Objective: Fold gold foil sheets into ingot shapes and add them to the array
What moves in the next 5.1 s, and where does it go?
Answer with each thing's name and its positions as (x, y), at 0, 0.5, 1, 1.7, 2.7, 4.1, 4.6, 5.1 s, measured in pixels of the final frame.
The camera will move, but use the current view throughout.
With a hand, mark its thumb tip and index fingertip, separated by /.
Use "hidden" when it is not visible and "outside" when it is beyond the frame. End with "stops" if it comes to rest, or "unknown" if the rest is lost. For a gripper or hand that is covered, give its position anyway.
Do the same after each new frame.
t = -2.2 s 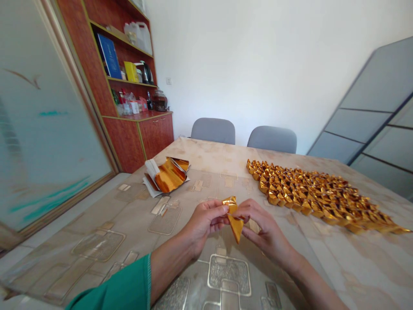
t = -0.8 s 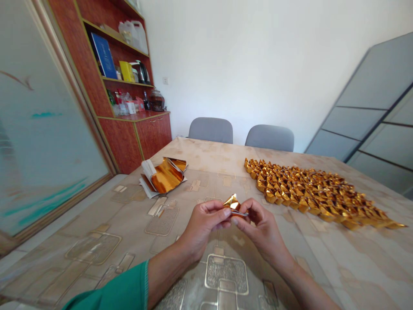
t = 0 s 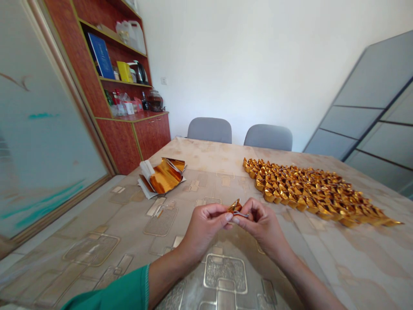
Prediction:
left hand: (237, 215)/(235, 217) (231, 209)/(230, 210) (232, 210)/(231, 208) (232, 209)/(233, 209) (232, 210)/(230, 201) (233, 211)/(234, 209) (231, 209)/(235, 208) (229, 208)/(234, 207)
right hand: (234, 216)/(244, 219) (239, 214)/(239, 214) (239, 212)/(241, 211) (240, 209)/(243, 215) (239, 211)/(242, 218) (238, 212)/(243, 219) (240, 208)/(242, 216) (237, 210)/(239, 216)

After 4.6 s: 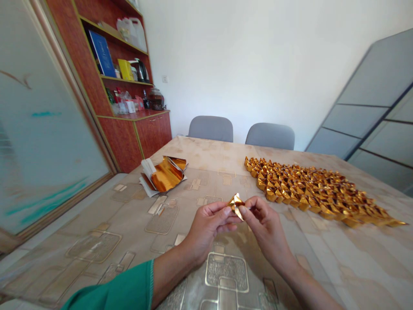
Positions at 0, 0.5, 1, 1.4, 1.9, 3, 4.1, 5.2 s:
left hand: (233, 208)/(237, 207) (231, 207)/(236, 206) (234, 209)/(238, 207) (237, 213)/(236, 211) (232, 210)/(233, 208) (229, 206)/(232, 204) (232, 207)/(231, 207) (228, 207)/(225, 203)
right hand: (242, 207)/(244, 215) (239, 209)/(241, 215) (242, 206)/(246, 217) (237, 210)/(242, 219) (234, 215)/(242, 220) (232, 216)/(236, 214) (237, 212)/(239, 215) (230, 218)/(235, 223)

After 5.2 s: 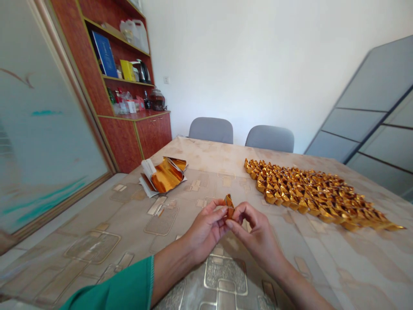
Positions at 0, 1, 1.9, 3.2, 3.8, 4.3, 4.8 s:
folded gold foil piece: (228, 206) (232, 210) (240, 221) (239, 209) (237, 208) (235, 210) (225, 289)
left hand: (228, 209)/(225, 204) (233, 211)/(229, 211) (240, 221)/(239, 214) (235, 213)/(231, 214) stops
right hand: (230, 219)/(235, 224) (235, 212)/(237, 216) (244, 208)/(247, 219) (239, 207)/(244, 216) (238, 207)/(242, 217) (235, 209)/(239, 217) (231, 211)/(234, 217)

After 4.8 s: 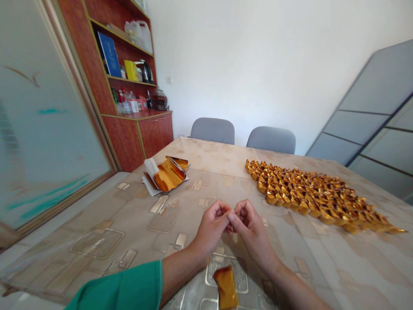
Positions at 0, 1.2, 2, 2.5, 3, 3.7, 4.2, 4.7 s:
folded gold foil piece: (226, 287) (230, 206) (227, 204) (228, 203) (227, 204) (234, 208) (238, 213) (238, 217)
left hand: (235, 211)/(229, 214) (229, 206)/(222, 206) (227, 204)/(220, 205) (227, 203)/(221, 204) (225, 203)/(222, 205) (231, 207)/(228, 210) (235, 212)/(231, 214) (235, 215)/(237, 216)
right hand: (232, 211)/(235, 217) (236, 204)/(240, 213) (230, 210)/(237, 214) (230, 210)/(237, 212) (228, 211)/(236, 213) (246, 201)/(234, 211) (242, 208)/(235, 218) (242, 212)/(238, 221)

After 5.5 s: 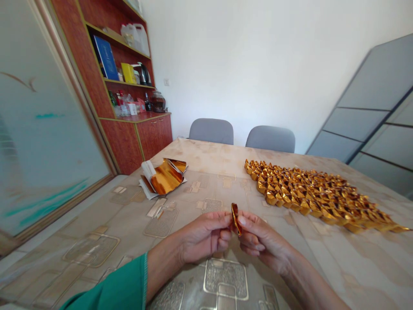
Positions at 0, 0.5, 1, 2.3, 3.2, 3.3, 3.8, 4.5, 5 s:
folded gold foil piece: (236, 220) (231, 215) (231, 209) (234, 208) (232, 211) (230, 209) (235, 205) (231, 207) (235, 220)
left hand: (233, 220)/(237, 219) (233, 212)/(231, 213) (236, 222)/(236, 214) (230, 210)/(231, 210) (229, 209)/(230, 211) (227, 207)/(227, 208) (227, 205)/(223, 206) (228, 207)/(223, 209) (232, 214)/(226, 216)
right hand: (239, 217)/(239, 227) (235, 216)/(237, 221) (236, 212)/(239, 214) (232, 212)/(235, 220) (228, 217)/(231, 220) (230, 215)/(229, 221) (234, 211)/(236, 220) (230, 215)/(232, 223) (238, 209)/(230, 218)

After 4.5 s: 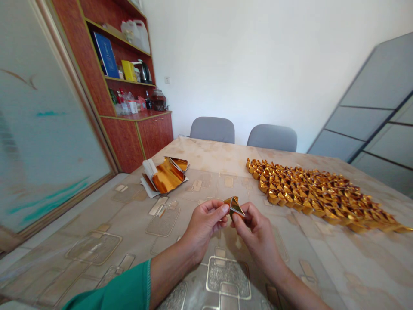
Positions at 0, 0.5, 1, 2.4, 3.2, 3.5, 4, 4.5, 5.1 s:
folded gold foil piece: (234, 207) (238, 220) (241, 225) (241, 221) (233, 221) (236, 220) (233, 221) (238, 204) (237, 218)
left hand: (231, 206)/(226, 208) (235, 213)/(229, 216) (237, 218)/(235, 222) (234, 218)/(232, 216) (238, 220)/(231, 215) (238, 220)/(232, 214) (239, 223)/(229, 216) (228, 205)/(228, 204) (234, 208)/(233, 208)
right hand: (233, 215)/(235, 222) (241, 209)/(233, 218) (241, 215)/(243, 232) (246, 216)/(250, 227) (242, 216)/(242, 224) (242, 215)/(239, 219) (239, 216)/(237, 220) (246, 210)/(243, 209) (244, 214)/(237, 217)

